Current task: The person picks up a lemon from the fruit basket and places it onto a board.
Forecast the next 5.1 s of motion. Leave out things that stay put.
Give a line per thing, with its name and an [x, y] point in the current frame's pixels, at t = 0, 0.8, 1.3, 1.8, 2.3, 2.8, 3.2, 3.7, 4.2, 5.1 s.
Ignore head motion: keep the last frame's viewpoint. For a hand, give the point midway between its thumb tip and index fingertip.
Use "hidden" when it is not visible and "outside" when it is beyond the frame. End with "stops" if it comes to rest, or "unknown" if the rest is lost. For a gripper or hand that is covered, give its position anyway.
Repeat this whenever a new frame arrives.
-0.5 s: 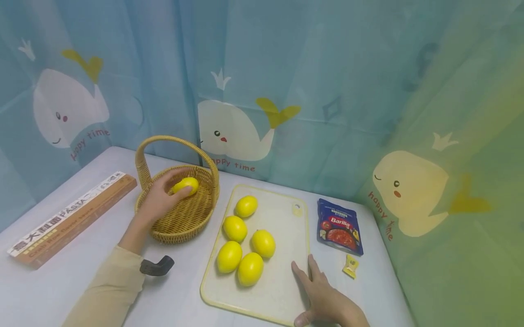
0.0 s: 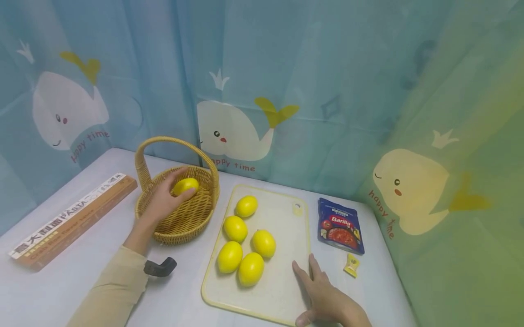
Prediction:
yellow lemon: [186, 187] [188, 188] [187, 189] [187, 192] [186, 196] [183, 197] [182, 196] [184, 196] [188, 199] [193, 204]
left hand: [201, 179] [202, 188] [201, 194] [200, 192] [203, 195] [198, 196] [195, 193] [195, 194] [198, 197] [206, 203]

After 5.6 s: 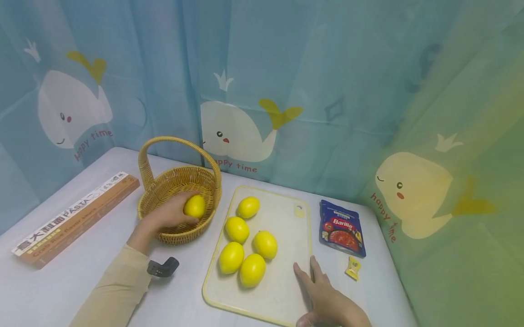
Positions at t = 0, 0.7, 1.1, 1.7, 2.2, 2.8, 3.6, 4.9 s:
yellow lemon: [194, 207] [197, 208] [200, 211] [227, 223] [259, 214] [268, 217] [269, 219] [258, 212]
left hand: [208, 206] [211, 207] [214, 211] [242, 225] [271, 215] [279, 218] [280, 223] [256, 220]

